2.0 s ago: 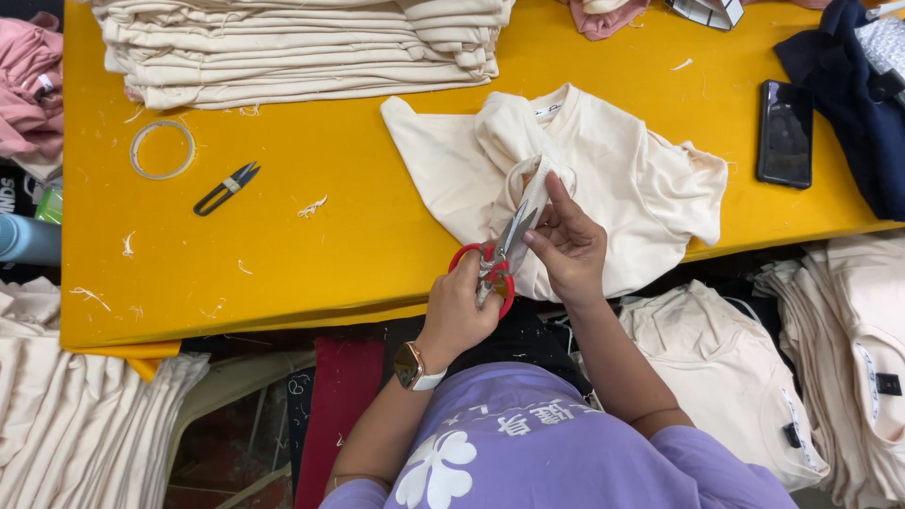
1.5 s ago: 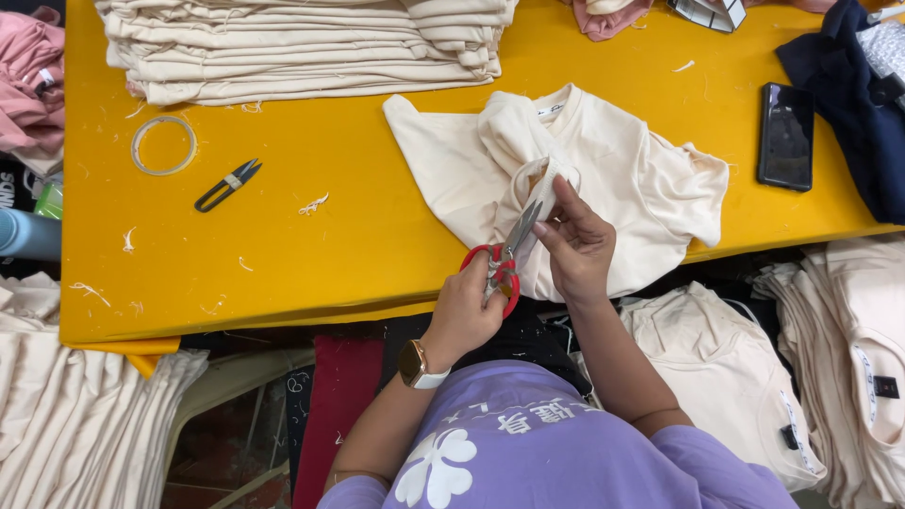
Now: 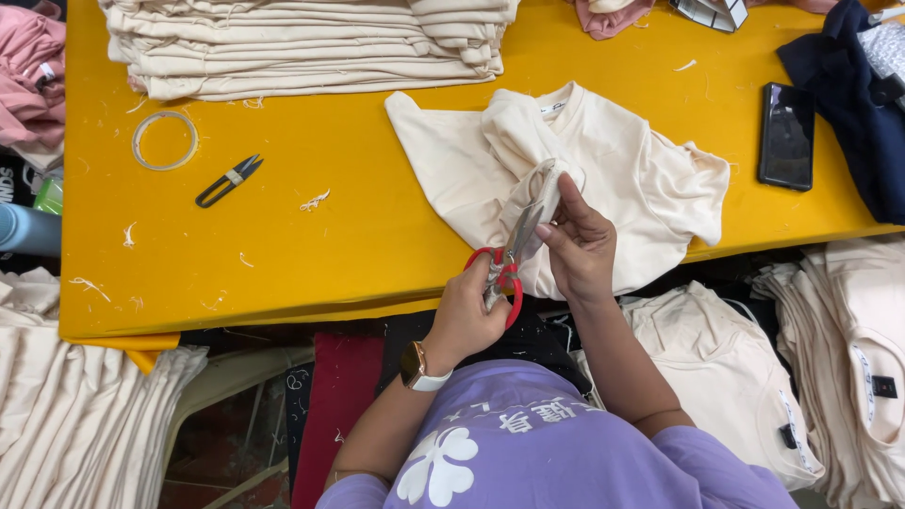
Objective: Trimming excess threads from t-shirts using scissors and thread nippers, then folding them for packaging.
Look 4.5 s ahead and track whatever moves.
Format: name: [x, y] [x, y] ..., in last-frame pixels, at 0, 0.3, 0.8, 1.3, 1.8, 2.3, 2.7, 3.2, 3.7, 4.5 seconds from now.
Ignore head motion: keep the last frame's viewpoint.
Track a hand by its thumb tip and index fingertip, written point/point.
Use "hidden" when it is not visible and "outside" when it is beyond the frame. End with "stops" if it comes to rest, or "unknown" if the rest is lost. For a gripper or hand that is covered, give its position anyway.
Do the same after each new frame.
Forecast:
red-handled scissors: [508, 264] [513, 259] [514, 253] [514, 247] [509, 246] [319, 228] [302, 231] [307, 237] stops
cream T-shirt with pink logo: [568, 182] [569, 181] [568, 182] [568, 182] [568, 181] [566, 183] [569, 183] [570, 187] [546, 196] [509, 123]
left hand: [503, 300]/[505, 271] [505, 293]/[506, 262] [508, 289]/[508, 254] [509, 283]/[508, 252] [505, 278]/[506, 245] [340, 240]/[313, 231] [362, 235]/[350, 227] [504, 183]/[553, 155] [436, 204]/[409, 176] [288, 28]/outside
right hand: [539, 230]/[566, 177] [536, 235]/[564, 182] [535, 237]/[564, 187] [530, 239]/[559, 189] [529, 243]/[555, 191] [544, 227]/[564, 164] [565, 202]/[566, 142] [556, 219]/[551, 178] [670, 236]/[688, 237] unknown

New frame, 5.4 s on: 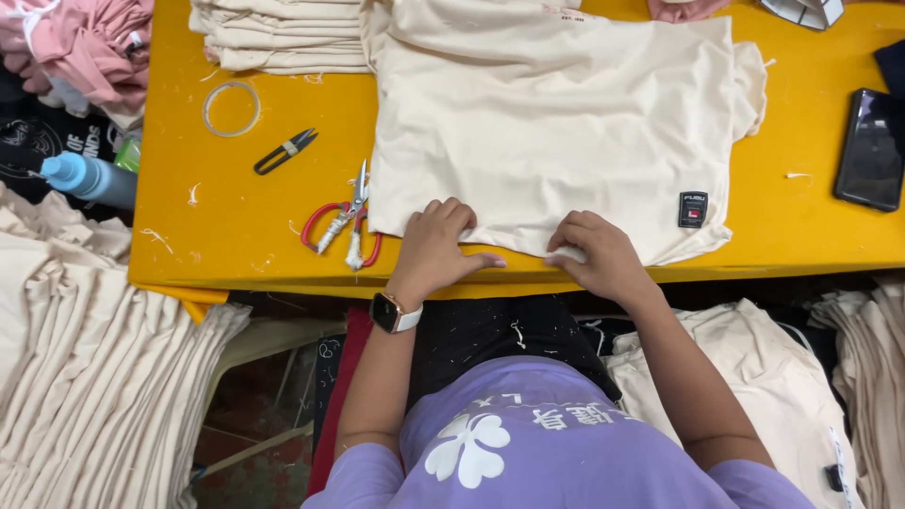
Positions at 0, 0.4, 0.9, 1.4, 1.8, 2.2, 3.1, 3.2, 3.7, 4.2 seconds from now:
red-handled scissors: [351, 216] [351, 216] [351, 216] [351, 216] [351, 216] [350, 215] [469, 192] [476, 193] [454, 139] [453, 145]
left hand: [501, 263]/[473, 232] [447, 223]/[448, 209] [447, 252]/[451, 242] [486, 251]/[502, 240] [479, 235]/[491, 221] [354, 228]/[327, 210] [446, 210]/[454, 185] [450, 209]/[459, 191] [464, 163]/[464, 150] [457, 167]/[450, 156]
right hand: [547, 261]/[556, 250] [655, 185]/[653, 191] [475, 226]/[468, 210] [645, 168]/[631, 167] [527, 187]/[527, 186] [540, 175]/[538, 180] [543, 173]/[542, 180] [542, 175]/[540, 182] [502, 161]/[496, 146] [489, 162]/[488, 161]

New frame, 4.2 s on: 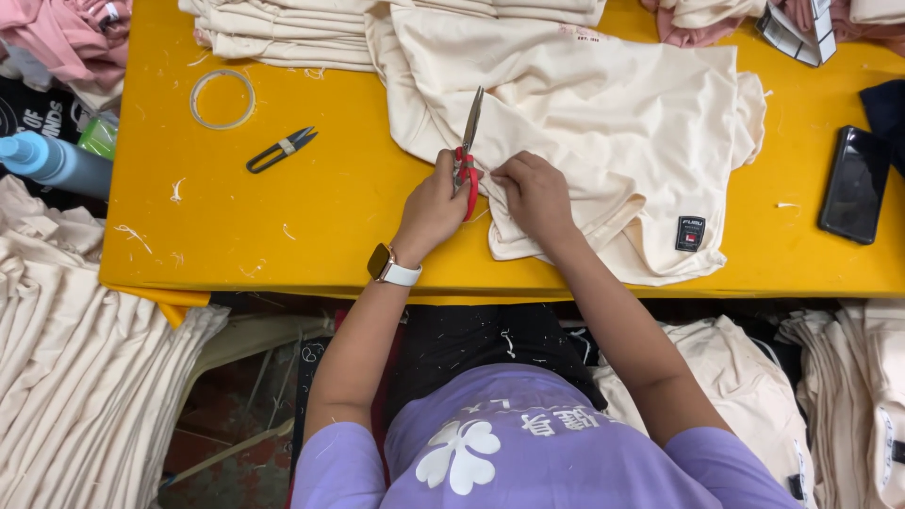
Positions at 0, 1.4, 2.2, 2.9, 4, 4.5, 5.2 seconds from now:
red-handled scissors: [465, 157] [359, 174] [361, 194] stops
cream T-shirt with pink logo: [573, 137] [576, 139] [564, 179] [560, 186] [590, 155] [588, 153] [571, 174]
left hand: [472, 182]/[463, 169] [360, 203]/[343, 182] [336, 241]/[319, 232] [336, 260]/[328, 244] [325, 211]/[323, 170] [373, 239]/[356, 180] [380, 235]/[351, 204]
right hand: [500, 175]/[498, 175] [572, 243]/[574, 229] [722, 289]/[742, 266] [736, 310]/[733, 305] [901, 287]/[863, 229] [874, 247]/[860, 200] [898, 280]/[868, 281]

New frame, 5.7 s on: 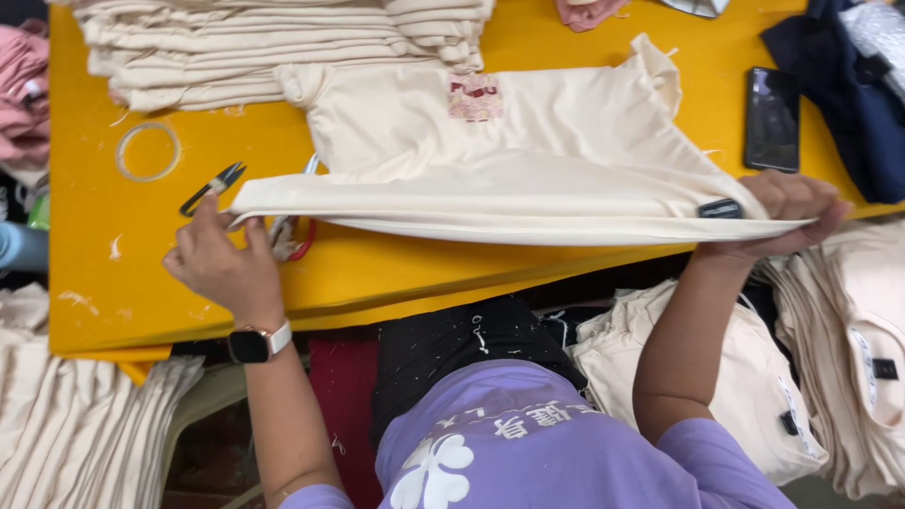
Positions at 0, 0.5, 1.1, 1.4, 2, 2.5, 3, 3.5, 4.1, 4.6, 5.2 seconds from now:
red-handled scissors: [294, 230] [294, 230] [294, 230] [283, 211] [295, 237] [471, 271] [471, 269] [446, 263] [440, 289] [432, 312] [437, 287]
cream T-shirt with pink logo: [502, 158] [498, 162] [483, 164] [488, 139] [482, 141] [480, 140] [482, 139] [485, 141] [480, 148] [477, 152] [470, 152]
left hand: [253, 220]/[212, 195] [222, 220]/[182, 185] [188, 121]/[177, 95] [293, 200]/[265, 212] [333, 256]/[290, 236] [464, 304]/[463, 268] [468, 300]/[473, 272] [474, 271]/[455, 259] [462, 299]/[447, 283] [444, 329]/[435, 310] [438, 317]/[432, 294]
right hand: [838, 206]/[805, 215] [799, 237]/[771, 240] [747, 148]/[747, 122] [622, 214]/[649, 156] [518, 234]/[537, 172] [522, 241]/[548, 178] [510, 243]/[547, 176] [497, 249]/[498, 198] [480, 263]/[482, 208] [478, 239]/[475, 191] [470, 252]/[482, 199]

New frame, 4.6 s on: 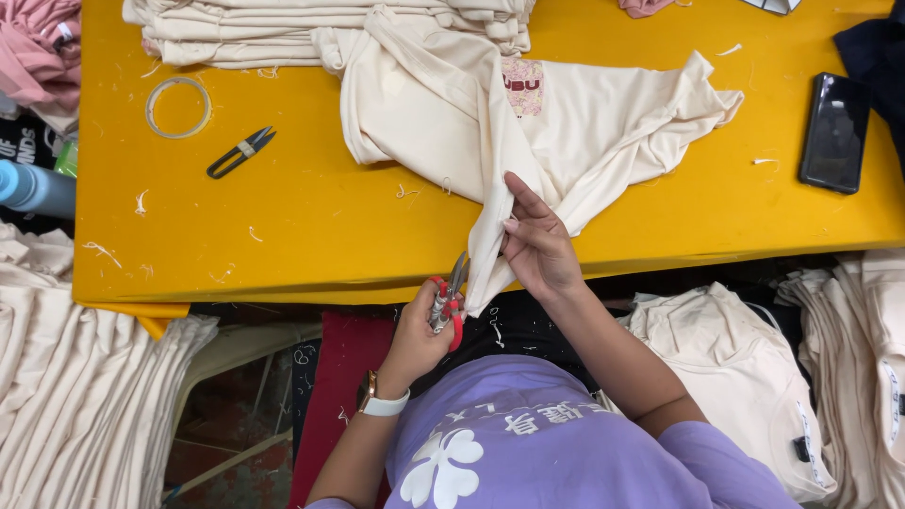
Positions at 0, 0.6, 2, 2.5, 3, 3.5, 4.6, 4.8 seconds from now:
red-handled scissors: [451, 298] [460, 274] [465, 276] [471, 276] [472, 270] [427, 253] [432, 289] [438, 299]
left hand: [461, 316]/[455, 296] [457, 304]/[453, 280] [466, 307]/[462, 278] [467, 308]/[467, 278] [470, 304]/[470, 274] [459, 269]/[440, 252] [460, 311]/[447, 291] [461, 317]/[452, 296]
right hand: [507, 228]/[509, 178] [497, 241]/[517, 187] [503, 240]/[522, 189] [503, 239]/[523, 192] [500, 241]/[518, 193] [484, 254]/[469, 203] [446, 156]/[439, 118] [435, 96]/[430, 69]

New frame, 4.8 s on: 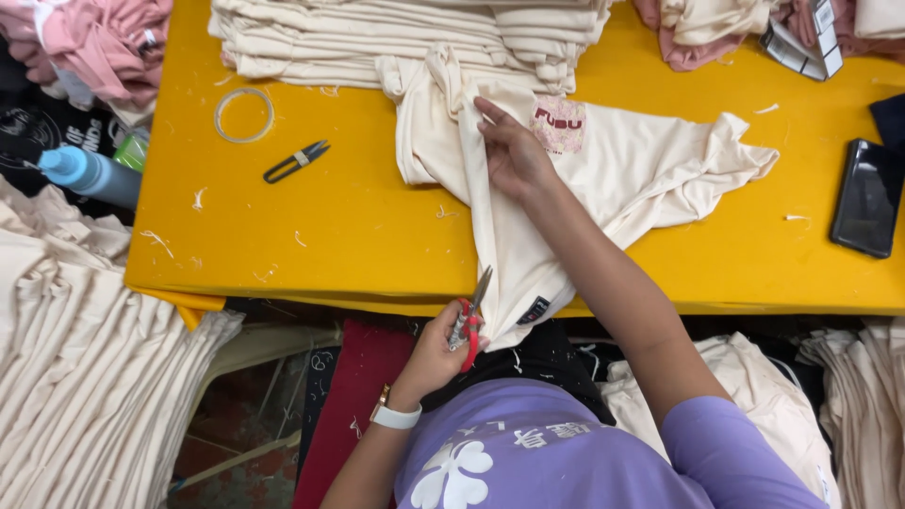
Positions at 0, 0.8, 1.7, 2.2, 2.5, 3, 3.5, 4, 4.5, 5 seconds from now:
red-handled scissors: [470, 320] [469, 313] [409, 321] [518, 269] [522, 305] [543, 289] [554, 287] stops
cream T-shirt with pink logo: [544, 180] [544, 180] [553, 178] [553, 166] [559, 168] [559, 169] [560, 169] stops
left hand: [489, 340]/[481, 318] [488, 338]/[484, 311] [413, 339]/[411, 330] [524, 300]/[508, 266] [527, 331]/[519, 304] [537, 321]/[541, 289] [544, 318]/[552, 289] [556, 316]/[559, 283] [543, 319]/[547, 295] [552, 318]/[555, 283]
right hand: [482, 128]/[479, 103] [437, 63]/[445, 66] [664, 163]/[695, 130] [587, 218]/[612, 206] [591, 240]/[606, 204] [594, 268]/[631, 220] [596, 268]/[633, 221] [603, 261]/[640, 215] [610, 252]/[637, 211] [599, 255]/[631, 208]

